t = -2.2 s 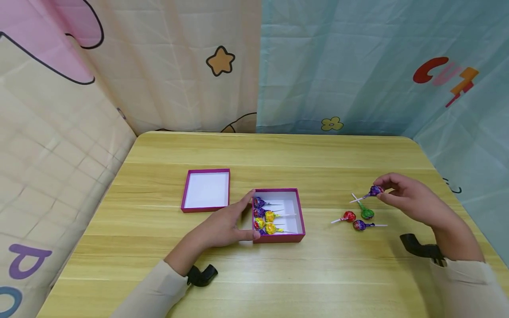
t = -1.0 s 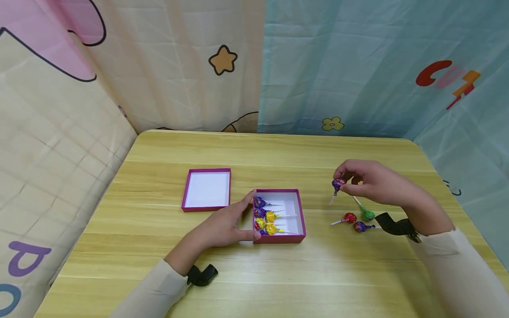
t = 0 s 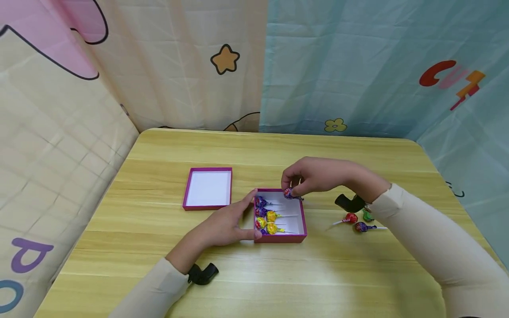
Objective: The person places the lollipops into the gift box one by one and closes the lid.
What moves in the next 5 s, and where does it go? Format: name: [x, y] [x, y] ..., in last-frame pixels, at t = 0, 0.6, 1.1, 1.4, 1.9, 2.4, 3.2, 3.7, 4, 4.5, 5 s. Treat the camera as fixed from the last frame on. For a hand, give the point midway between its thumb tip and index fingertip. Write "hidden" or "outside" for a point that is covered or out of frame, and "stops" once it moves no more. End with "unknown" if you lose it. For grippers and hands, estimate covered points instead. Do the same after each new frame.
purple lollipop: [289, 193] [269, 201] [268, 206] stops
right hand: [287, 195] [267, 203] [265, 208] [264, 210] [266, 206] [267, 206] [267, 211] [267, 211] [268, 211] [267, 210] [298, 184]

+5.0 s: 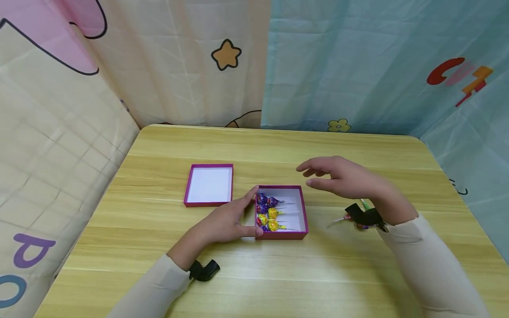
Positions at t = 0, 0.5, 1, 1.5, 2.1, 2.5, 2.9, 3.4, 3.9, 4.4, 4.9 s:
green lollipop: [367, 206] [367, 206] [367, 206] [367, 206] [370, 215] [371, 212] [371, 204] [366, 196] [352, 192] [335, 192] [321, 193]
right hand: [300, 180] [348, 181] [368, 196] [370, 212] [368, 216] [369, 213] [370, 206] [366, 198] [352, 194] [334, 195] [319, 196]

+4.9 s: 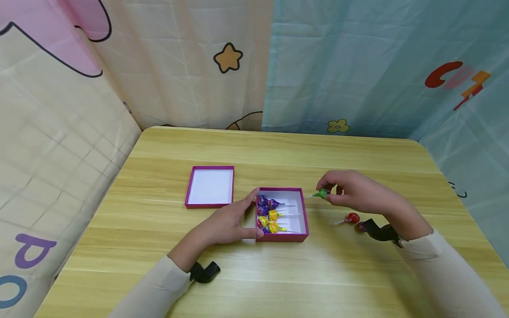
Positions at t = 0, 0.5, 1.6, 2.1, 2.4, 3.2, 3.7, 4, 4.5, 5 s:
green lollipop: [322, 193] [305, 192] [273, 205] [271, 215] [270, 218] stops
right hand: [320, 197] [302, 193] [269, 210] [267, 221] [265, 223] [271, 214] [295, 200] [314, 198] [341, 200] [350, 212]

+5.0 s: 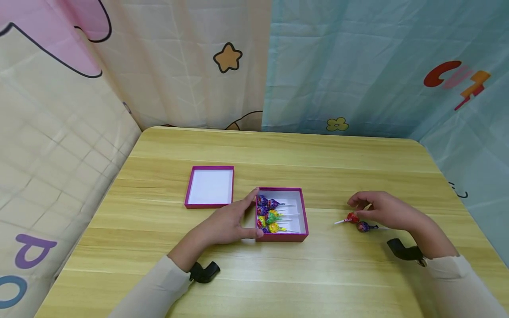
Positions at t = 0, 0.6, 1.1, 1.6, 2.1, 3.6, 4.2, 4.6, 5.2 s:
red lollipop: [352, 218] [351, 217] [350, 212] [342, 204] [339, 196] [313, 190] [299, 192] [292, 195] [278, 202]
right hand: [351, 212] [350, 220] [349, 215] [341, 206] [336, 200] [311, 193] [296, 196] [288, 197] [275, 203]

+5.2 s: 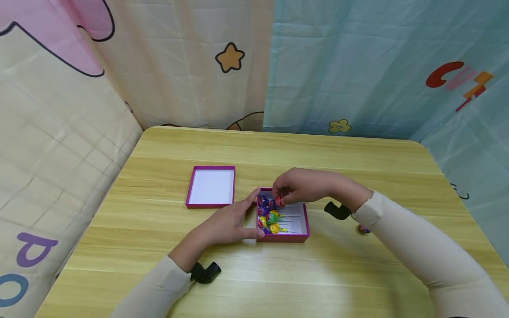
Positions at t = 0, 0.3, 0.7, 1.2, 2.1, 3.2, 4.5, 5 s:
red lollipop: [279, 201] [274, 203] [270, 207] stops
right hand: [277, 203] [272, 205] [266, 209] [264, 210] [265, 210] [320, 194] [362, 229] [363, 227]

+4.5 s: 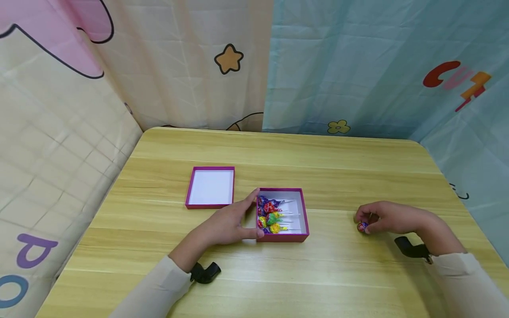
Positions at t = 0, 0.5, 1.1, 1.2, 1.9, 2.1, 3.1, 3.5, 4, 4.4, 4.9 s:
purple lollipop: [363, 226] [364, 223] [355, 212] [351, 209] [325, 199] [320, 198] [289, 192] [279, 195] [272, 196] [270, 199] [270, 200]
right hand: [361, 229] [362, 227] [354, 216] [351, 214] [323, 204] [317, 203] [286, 196] [277, 199] [269, 200] stops

